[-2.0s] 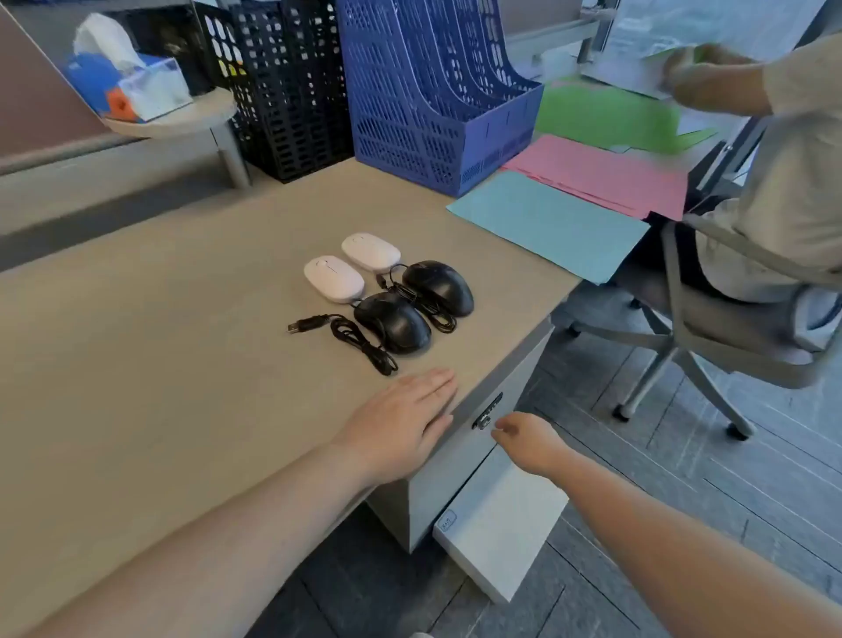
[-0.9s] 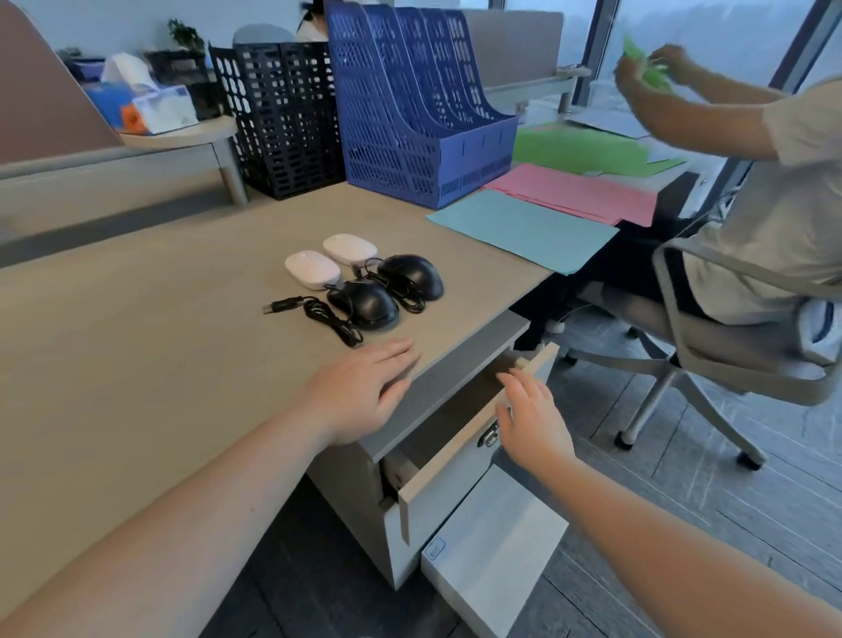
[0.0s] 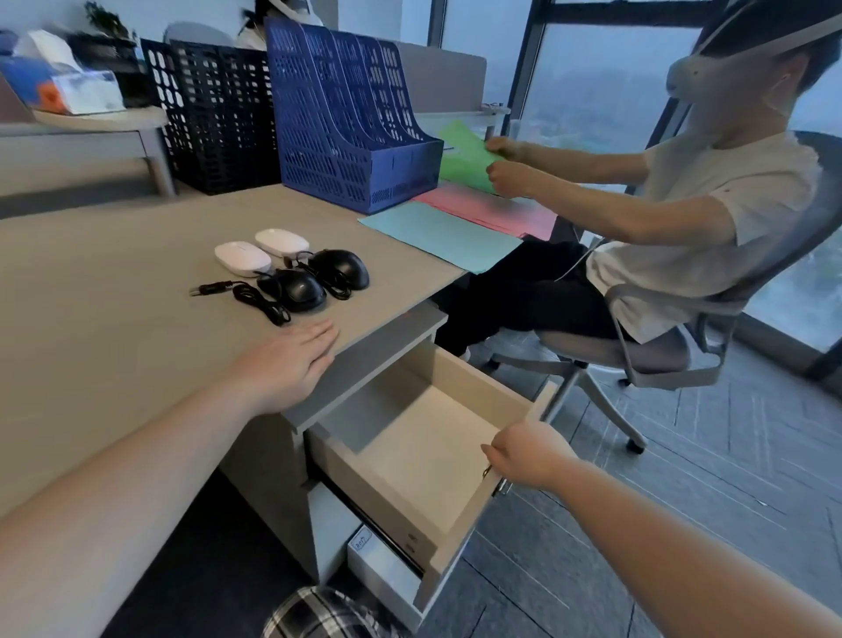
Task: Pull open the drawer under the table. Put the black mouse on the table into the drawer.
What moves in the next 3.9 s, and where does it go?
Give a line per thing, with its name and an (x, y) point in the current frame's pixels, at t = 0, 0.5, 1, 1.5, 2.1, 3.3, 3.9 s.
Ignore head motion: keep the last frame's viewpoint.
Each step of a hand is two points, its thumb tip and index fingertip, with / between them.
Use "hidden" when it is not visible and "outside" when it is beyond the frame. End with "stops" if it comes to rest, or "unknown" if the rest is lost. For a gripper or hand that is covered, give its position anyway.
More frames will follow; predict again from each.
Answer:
black wired mouse: (292, 289) (292, 289) (304, 294) (302, 288) (388, 293) (385, 421) (384, 421)
black wired mouse: (338, 270) (338, 270) (339, 270) (334, 274) (452, 307) (413, 401) (412, 393)
left hand: (332, 351)/(337, 321) (332, 338)/(336, 326) (316, 311)/(306, 259) (292, 293)/(310, 270) (372, 300)/(398, 283) (419, 443)/(401, 406) (405, 424)/(390, 400)
right hand: (486, 441)/(510, 465) (463, 422)/(489, 445) (346, 275)/(355, 247) (326, 283)/(328, 251) (452, 324)/(453, 283) (414, 413)/(415, 381) (420, 393)/(416, 383)

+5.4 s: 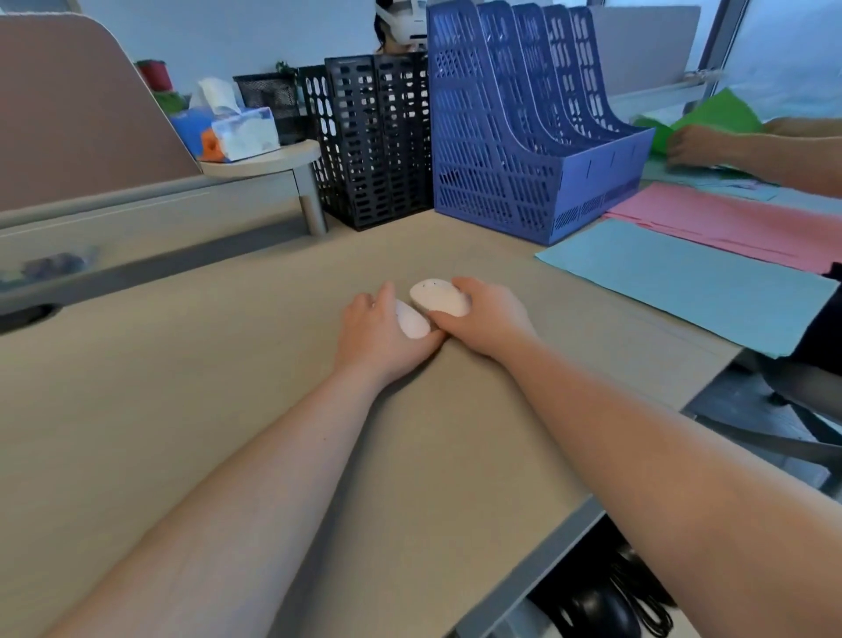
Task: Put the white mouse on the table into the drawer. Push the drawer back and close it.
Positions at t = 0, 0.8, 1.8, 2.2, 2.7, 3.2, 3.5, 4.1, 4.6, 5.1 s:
wooden cabinet drawer: (631, 612) (631, 612) (631, 612) (631, 612) (631, 612) outside (647, 637) (584, 558) (573, 544) (573, 543)
white wireless mouse: (407, 320) (664, 547) outside outside outside outside outside hidden hidden hidden
white wireless mouse: (441, 297) (838, 530) outside outside outside outside outside hidden hidden hidden
left hand: (446, 325)/(393, 297) (705, 549)/(590, 435) outside outside outside/(675, 618) (734, 538)/(685, 450) (586, 436)/(528, 366) (534, 406)/(500, 357) (531, 393)/(500, 348) (527, 403)/(498, 355)
right hand: (430, 308)/(455, 285) (739, 502)/(754, 428) outside outside outside outside outside (684, 546)/(656, 484) (629, 494)/(616, 503) (654, 531)/(633, 494)

